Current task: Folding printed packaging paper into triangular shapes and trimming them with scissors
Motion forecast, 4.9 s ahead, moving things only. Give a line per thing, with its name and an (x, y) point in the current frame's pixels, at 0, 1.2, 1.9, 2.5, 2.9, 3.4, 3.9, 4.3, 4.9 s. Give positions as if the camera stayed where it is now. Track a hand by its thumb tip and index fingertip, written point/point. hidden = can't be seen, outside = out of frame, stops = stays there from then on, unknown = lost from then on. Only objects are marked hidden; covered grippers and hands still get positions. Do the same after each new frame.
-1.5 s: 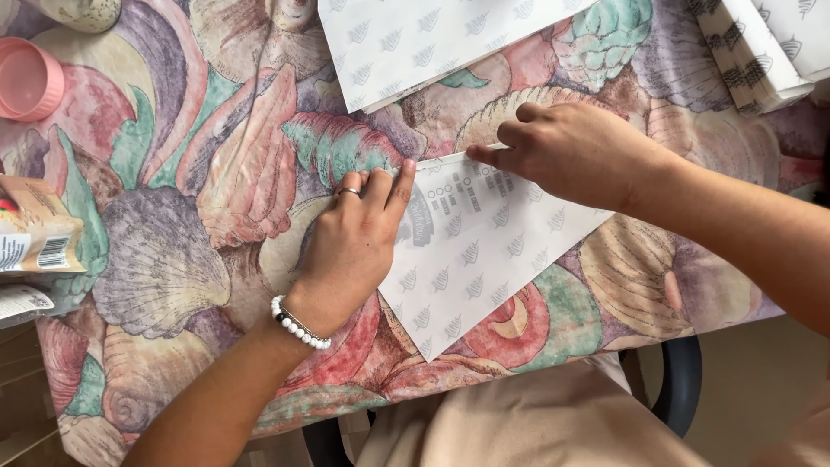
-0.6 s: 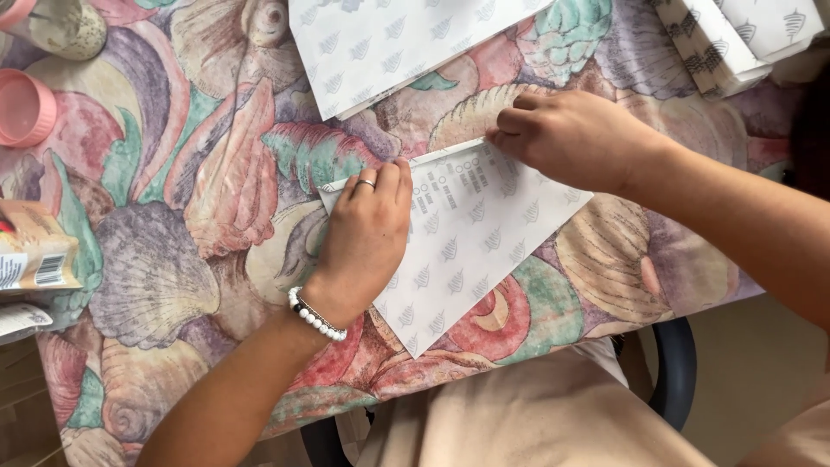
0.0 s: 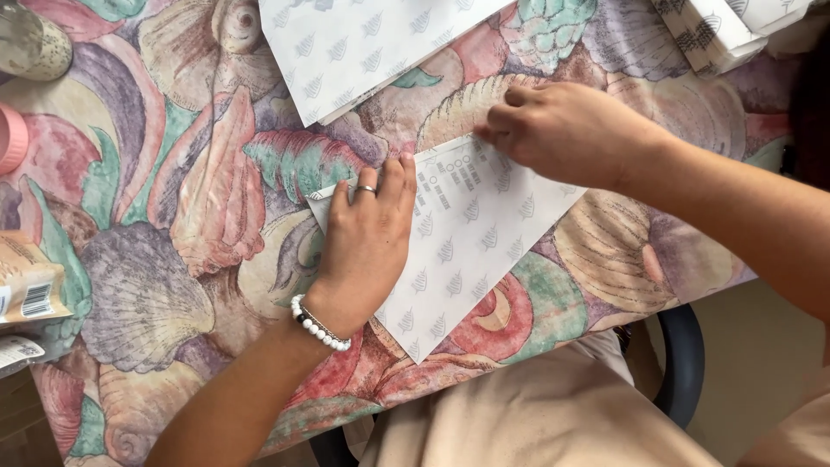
white printed packaging paper sheet: (447, 231) (447, 233) (448, 230) (448, 232) (445, 238) (444, 232) (440, 233) (446, 229) (516, 138)
left hand: (395, 211)/(407, 155) (414, 202)/(432, 147) (416, 201)/(440, 149) (416, 196)/(436, 149) (375, 226)/(367, 176) (387, 226)/(378, 173) (388, 230)/(382, 177) (458, 185)/(427, 123) (453, 139)/(436, 137)
right hand: (513, 142)/(480, 133) (512, 136)/(472, 132) (551, 120)/(540, 113) (499, 169)/(445, 143) (489, 170)/(438, 146) (568, 130)/(513, 117) (466, 168)/(444, 164) (620, 118)/(576, 112) (596, 141)/outside

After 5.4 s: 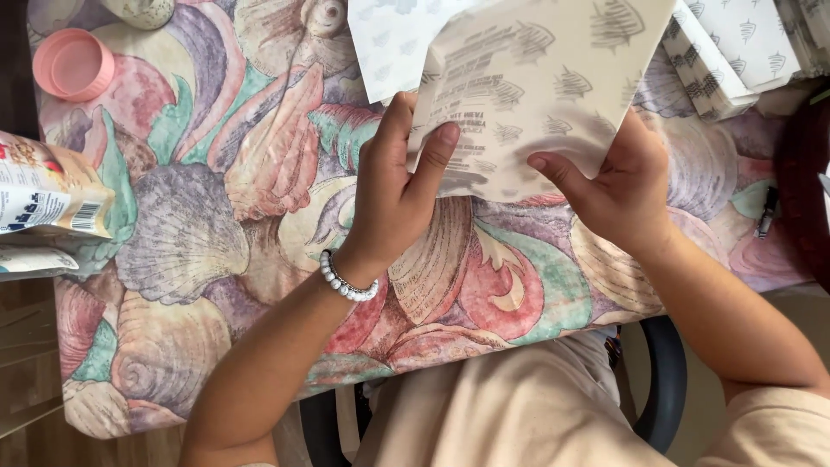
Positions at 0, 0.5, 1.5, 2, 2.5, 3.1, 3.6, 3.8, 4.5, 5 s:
white printed packaging paper sheet: (534, 97) (589, 174) (550, 179) (553, 204) (560, 206) (556, 208) (545, 211) stops
left hand: (450, 128)/(450, 112) (365, 202)/(415, 113) (413, 185)/(423, 180) (447, 259)/(455, 247) (442, 257)/(443, 254) (442, 254)/(443, 252) (435, 250)/(449, 239) (432, 253)/(449, 244) (436, 259)/(450, 241) (435, 259)/(460, 229)
right hand: (539, 159)/(567, 116) (669, 166)/(629, 60) (487, 275)/(482, 265) (480, 296)/(477, 266) (486, 289)/(482, 270) (498, 255)/(495, 254) (560, 249)/(541, 236) (540, 252)/(529, 238) (534, 251)/(524, 245) (575, 247)/(556, 239)

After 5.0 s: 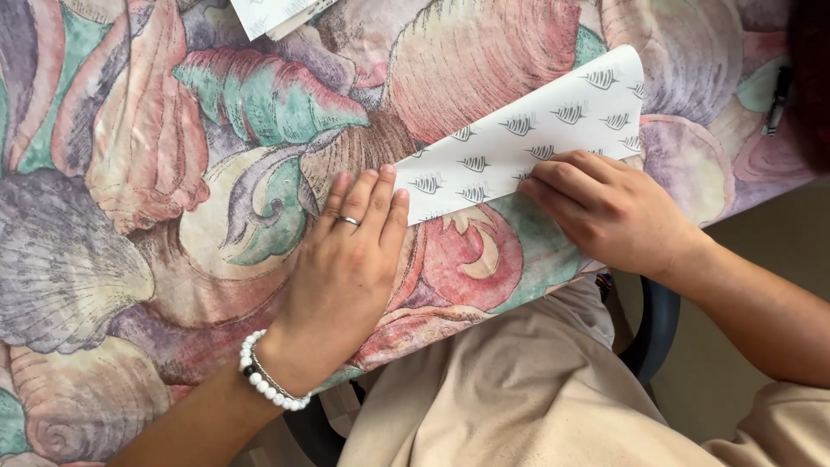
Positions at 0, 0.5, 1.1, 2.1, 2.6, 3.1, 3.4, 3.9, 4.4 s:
white printed packaging paper sheet: (512, 147) (512, 144) (512, 146) (495, 149) (503, 145) (514, 145) (513, 141) (511, 139) (490, 152)
left hand: (383, 234)/(407, 190) (370, 240)/(419, 193) (391, 236)/(430, 207) (365, 249)/(423, 207) (366, 243)/(450, 203) (378, 236)/(452, 207) (394, 235)/(443, 203) (414, 224)/(435, 210) (405, 225)/(432, 213)
right hand: (551, 186)/(527, 180) (554, 185)/(527, 182) (522, 200)/(503, 189) (458, 162)/(438, 133) (591, 58)/(594, 48) (556, 187)/(555, 177) (563, 181)/(565, 174) (553, 188)/(553, 170) (496, 133)/(488, 116)

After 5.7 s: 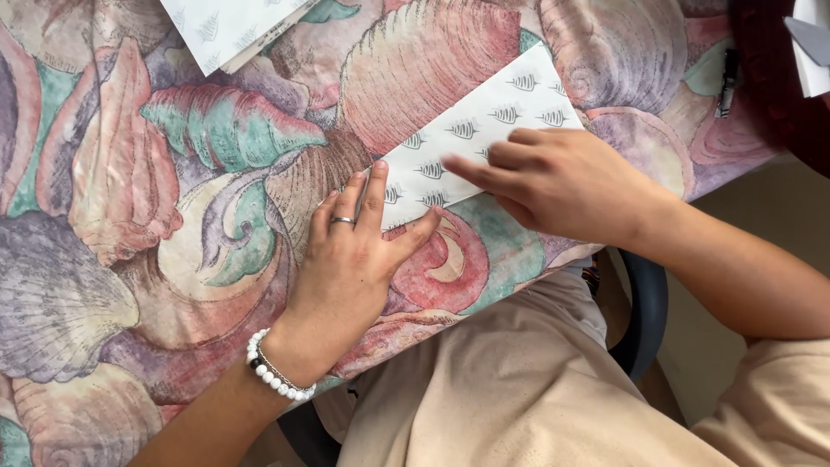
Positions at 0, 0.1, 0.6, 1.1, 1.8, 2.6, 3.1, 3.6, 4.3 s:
white printed packaging paper sheet: (464, 145) (463, 142) (474, 146) (465, 148) (463, 158) outside outside outside outside
white printed packaging paper sheet: (227, 22) (227, 22) (227, 22) (227, 22) (227, 22) (227, 22) (227, 22) (227, 22) outside
left hand: (367, 246)/(441, 208) (368, 246)/(444, 207) (360, 247)/(436, 208) (363, 235)/(407, 194) (345, 245)/(350, 189) outside/(428, 10) outside outside (220, 31)/(167, 17)
right hand: (491, 192)/(449, 169) (470, 179)/(413, 148) (607, 63)/(559, 50) (518, 189)/(498, 180) (547, 69)/(557, 50) outside unknown

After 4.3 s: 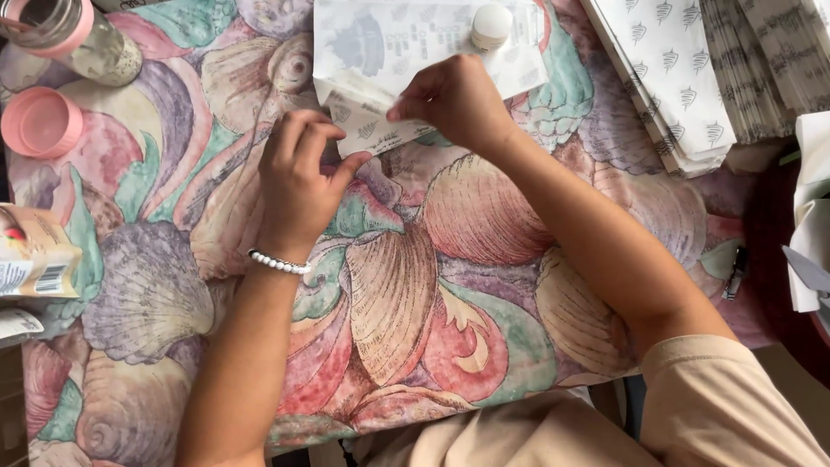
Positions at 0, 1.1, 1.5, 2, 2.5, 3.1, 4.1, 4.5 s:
white printed packaging paper sheet: (415, 54) (409, 66) (409, 69) (353, 140) (298, 187) (357, 202) (356, 175) (324, 206)
left hand: (367, 149)/(335, 134) (358, 134)/(348, 119) (355, 133)/(356, 123) (293, 133)/(292, 116) (209, 177)/(191, 148) (261, 203)/(253, 180) (269, 194)/(233, 165) (269, 198)/(245, 167)
right hand: (389, 114)/(399, 106) (397, 94)/(403, 98) (379, 117)/(382, 113) (405, 100)/(407, 85) (428, 133)/(442, 15) (471, 173)/(511, 80) (471, 169)/(522, 86) (392, 129)/(396, 118)

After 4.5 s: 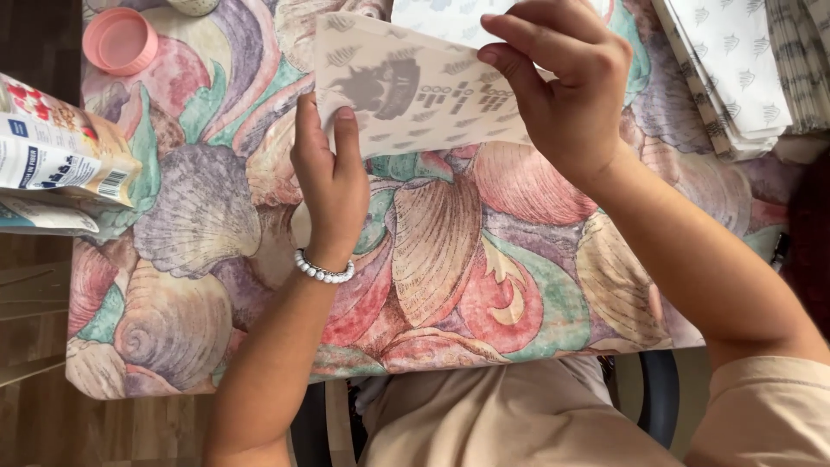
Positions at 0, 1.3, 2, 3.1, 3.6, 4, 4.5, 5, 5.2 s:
white printed packaging paper sheet: (421, 91) (477, 228) (477, 231) (476, 229) (486, 232) stops
left hand: (343, 112)/(320, 84) (392, 161)/(398, 157) (397, 156)/(394, 163) (356, 149)/(364, 152) (418, 183)/(442, 157) (408, 184)/(441, 156) (412, 191)/(448, 160) (434, 185)/(470, 158) (433, 192)/(465, 163)
right hand: (483, 41)/(490, 28) (473, 156)/(473, 156) (479, 165)/(484, 168) (471, 170)/(462, 167) (496, 170)/(474, 161) (548, 169)/(509, 156) (544, 165)/(495, 159) (571, 170)/(523, 156) (565, 170)/(520, 158)

